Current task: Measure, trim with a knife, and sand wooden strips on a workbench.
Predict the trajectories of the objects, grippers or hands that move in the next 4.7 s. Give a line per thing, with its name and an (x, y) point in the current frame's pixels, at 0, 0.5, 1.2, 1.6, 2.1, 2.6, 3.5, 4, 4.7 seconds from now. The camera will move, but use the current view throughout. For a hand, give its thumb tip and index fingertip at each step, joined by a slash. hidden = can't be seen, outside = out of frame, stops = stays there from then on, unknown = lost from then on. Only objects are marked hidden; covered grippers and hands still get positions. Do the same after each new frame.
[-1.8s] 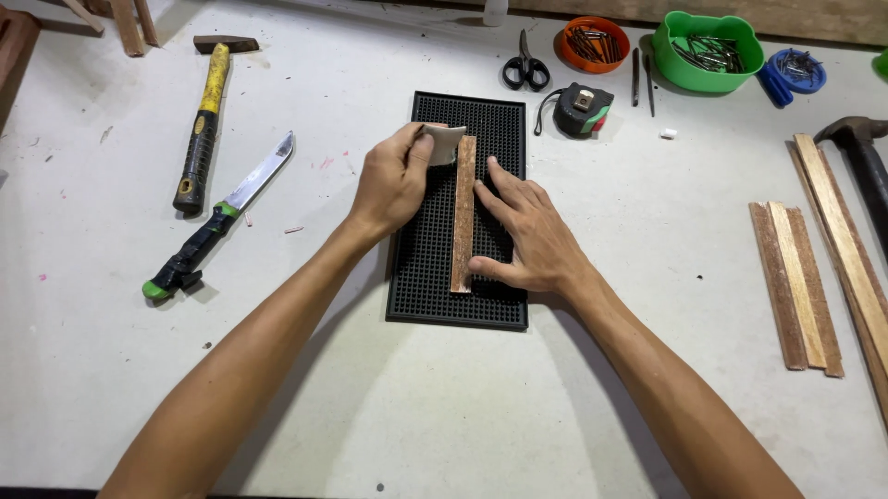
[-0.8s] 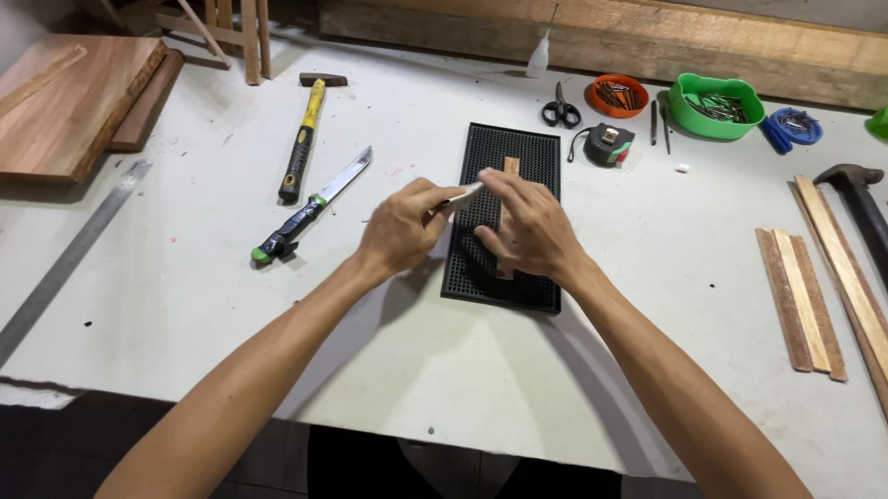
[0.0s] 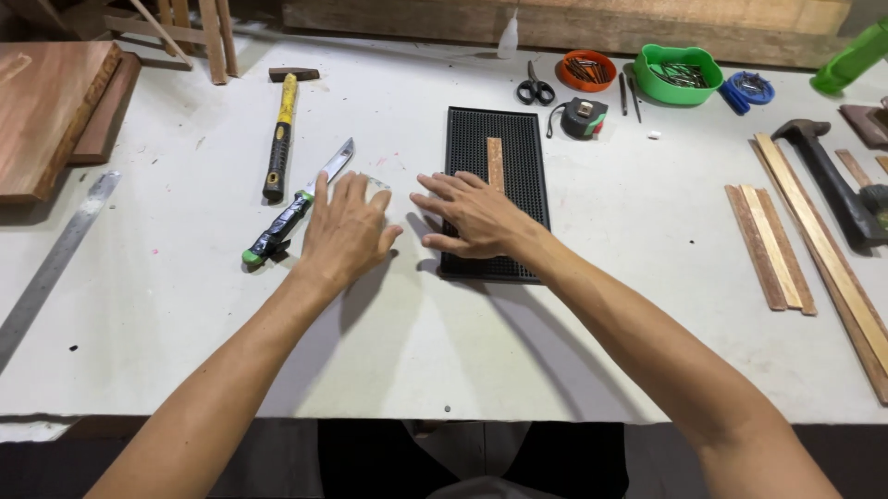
short wooden strip: (497, 180) (497, 180) (480, 161) (478, 169) (587, 186) (703, 226) (755, 228) (764, 226) (754, 225)
left hand: (398, 230)/(383, 197) (498, 211)/(483, 193) (479, 178)/(474, 174) (472, 189)/(465, 181) (582, 211)/(567, 200) (705, 236)/(693, 247) (753, 237)/(725, 221) (764, 260)/(745, 215) (737, 230)/(742, 212)
right hand: (422, 243)/(414, 196) (515, 226)/(522, 178) (520, 232)/(515, 198) (514, 200)/(508, 173) (606, 211)/(590, 178) (717, 254)/(704, 221) (785, 234)/(790, 213) (781, 246)/(786, 207) (750, 256)/(779, 240)

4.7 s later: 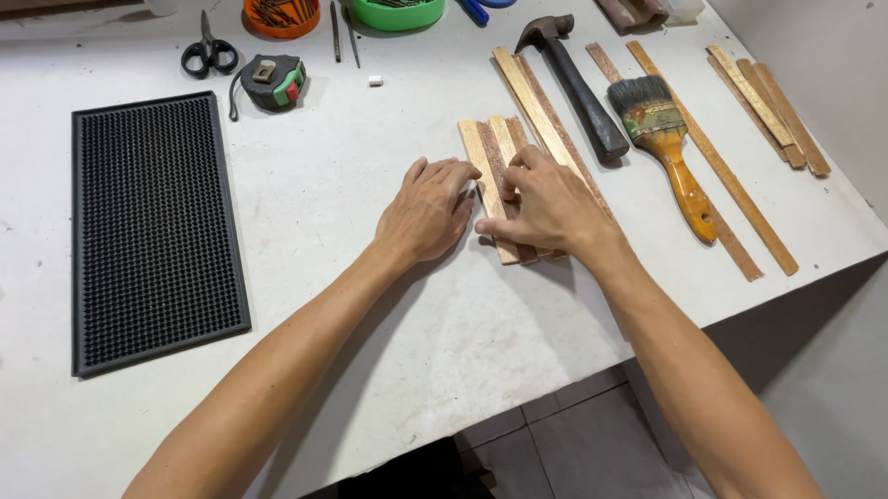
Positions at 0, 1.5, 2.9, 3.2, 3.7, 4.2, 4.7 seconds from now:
short wooden strip: (487, 191) (481, 173) (483, 198) stops
long wooden strip: (556, 150) (556, 150) (586, 130) (547, 139) (275, 177) (127, 209) (149, 190)
left hand: (471, 202)/(475, 176) (484, 215)/(479, 192) (555, 110)/(576, 98) (518, 134)/(519, 112) (235, 180)/(218, 157) (90, 220)/(78, 195) (107, 206)/(107, 202)
right hand: (482, 234)/(514, 204) (494, 221)/(508, 224) (591, 163)/(610, 162) (563, 158)/(589, 161) (316, 177)/(351, 169) (188, 214)/(176, 186) (205, 190)/(210, 185)

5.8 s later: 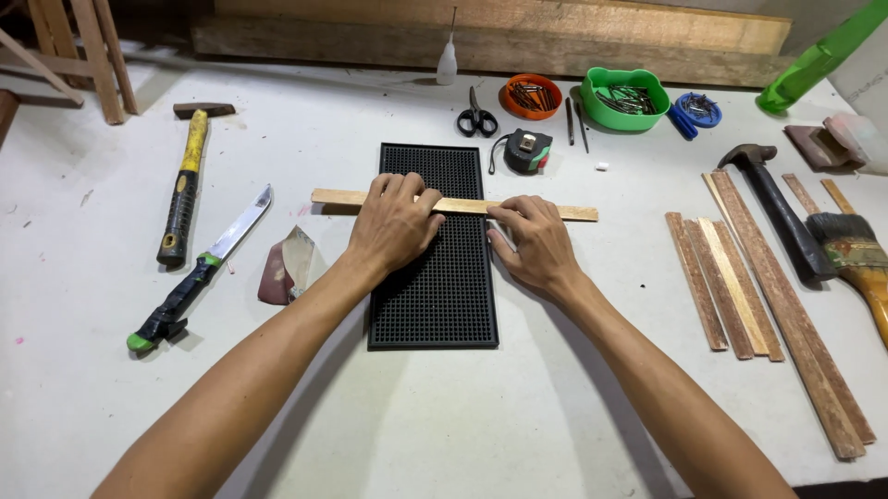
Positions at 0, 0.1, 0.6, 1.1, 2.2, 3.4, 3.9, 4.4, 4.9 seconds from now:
long wooden strip: (455, 205) (456, 211) (462, 225) stops
black and green tape measure: (527, 151) (527, 151) (534, 165) (543, 158) (332, 237) (280, 220) (463, 208) (495, 213) (492, 212)
left hand: (440, 219)/(432, 199) (456, 220)/(453, 190) (534, 190)/(532, 134) (553, 186)/(554, 130) (333, 277)/(336, 221) (291, 246)/(303, 219) (488, 219)/(488, 215) (526, 206)/(516, 209) (532, 204)/(507, 216)
right hand: (491, 235)/(492, 212) (512, 226)/(513, 202) (564, 163)/(560, 139) (567, 159)/(570, 140) (344, 258)/(364, 233) (384, 214)/(401, 212) (560, 209)/(570, 210) (580, 211)/(586, 212) (579, 210)/(584, 212)

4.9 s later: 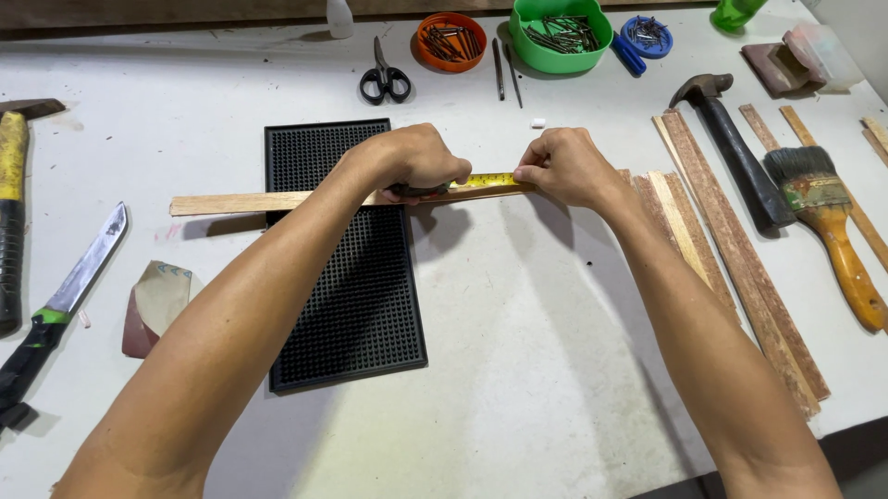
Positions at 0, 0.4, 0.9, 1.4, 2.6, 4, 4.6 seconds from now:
black and green tape measure: (420, 186) (420, 184) (398, 181) (308, 199) (300, 206) (147, 214) (145, 216)
left hand: (458, 179)/(431, 195) (457, 179)/(433, 194) (438, 171)/(412, 192) (346, 191)/(322, 207) (346, 196)/(320, 215) (180, 205)/(175, 205) (186, 217)/(180, 203)
right hand: (518, 175)/(525, 176) (521, 179)/(529, 177) (515, 177)/(530, 184) (512, 182)/(529, 186) (383, 215)/(372, 206) (352, 200)/(382, 206) (368, 201)/(379, 197)

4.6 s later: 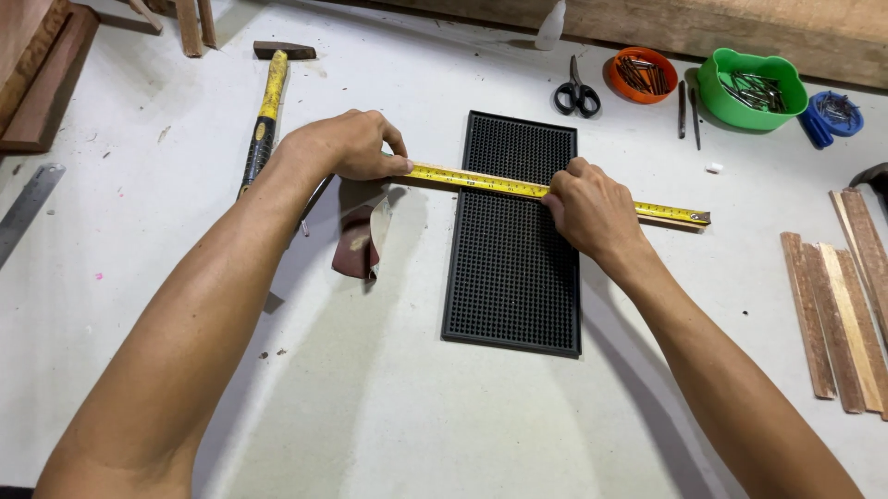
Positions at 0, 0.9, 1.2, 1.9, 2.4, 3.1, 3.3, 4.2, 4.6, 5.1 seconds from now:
long wooden strip: (527, 197) (527, 197) (527, 197) (527, 197) (527, 197) (526, 187) (527, 187) (497, 191) stops
black and green tape measure: (372, 164) (367, 161) (369, 154) (370, 159) (376, 168) (358, 198) (358, 198) (356, 188) stops
left hand: (408, 172)/(397, 161) (376, 185)/(387, 163) (381, 180)/(388, 161) (371, 185)/(393, 157) (390, 185)/(393, 160) (402, 176)/(399, 167) (406, 177)/(400, 166) (638, 251)/(630, 233) (739, 180)/(723, 184) (743, 179)/(738, 171)
right hand: (550, 199)/(558, 198) (552, 191)/(555, 193) (552, 192)/(554, 194) (558, 189)/(552, 197) (550, 194)/(554, 190) (549, 188)/(553, 181) (548, 191)/(553, 173) (745, 252)/(755, 239) (776, 208)/(785, 192) (764, 181)/(770, 180)

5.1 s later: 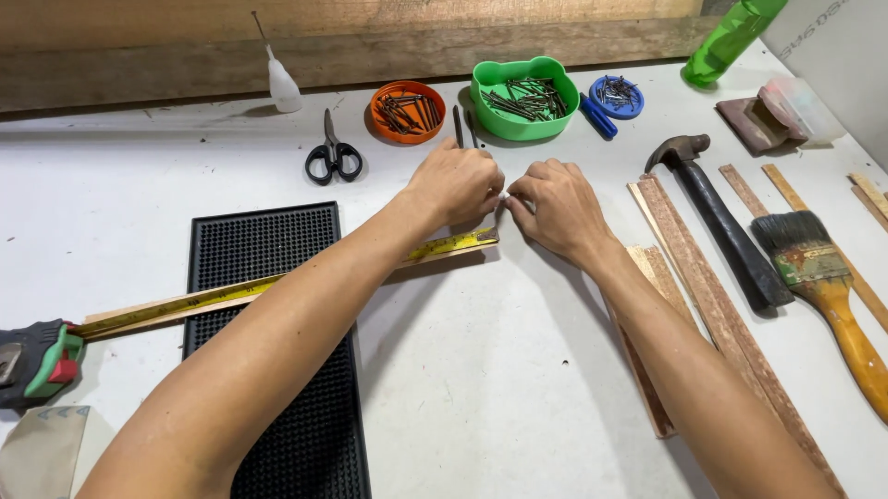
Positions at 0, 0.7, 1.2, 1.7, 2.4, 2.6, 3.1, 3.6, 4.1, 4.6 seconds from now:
small white chalk piece: (502, 197) (482, 213) (355, 279) (274, 310) (305, 265) (301, 266) (312, 267) (310, 267) (304, 269) (312, 270)
left hand: (493, 203)/(488, 196) (487, 263)/(465, 254) (330, 369)/(305, 356) (212, 377)/(197, 372) (256, 301)/(255, 288) (252, 297)/(255, 287) (257, 289)/(254, 293) (262, 286)/(252, 293) (262, 297)/(253, 292) (266, 292)/(254, 294)
right hand: (509, 202)/(516, 198) (497, 264)/(507, 256) (361, 360)/(360, 350) (301, 335)/(303, 322) (291, 306)/(289, 289) (290, 306)/(286, 292) (292, 309)/(277, 293) (298, 310)/(282, 293) stops

